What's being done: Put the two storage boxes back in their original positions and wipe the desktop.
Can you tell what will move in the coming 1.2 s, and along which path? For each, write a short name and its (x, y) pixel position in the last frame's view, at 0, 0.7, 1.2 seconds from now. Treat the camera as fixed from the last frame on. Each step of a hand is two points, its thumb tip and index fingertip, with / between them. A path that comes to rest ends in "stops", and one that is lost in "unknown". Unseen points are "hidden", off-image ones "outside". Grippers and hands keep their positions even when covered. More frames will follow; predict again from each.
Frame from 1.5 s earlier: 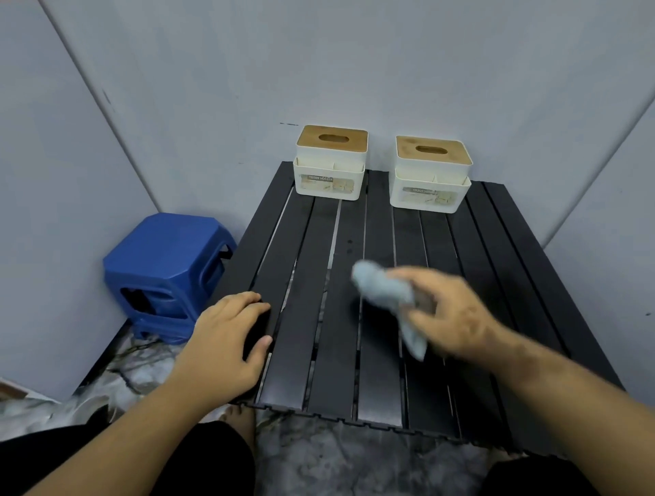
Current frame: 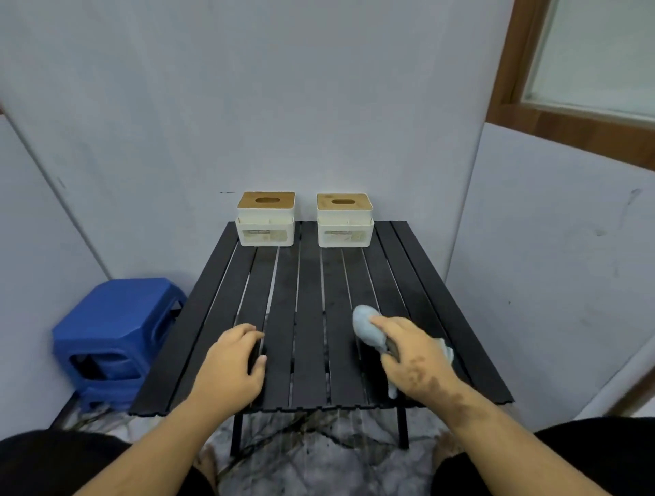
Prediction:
light blue cleaning cloth: (381, 335) (435, 328) (435, 330)
right hand: (388, 352)/(370, 319) (445, 346)/(427, 327) (430, 345)/(439, 317)

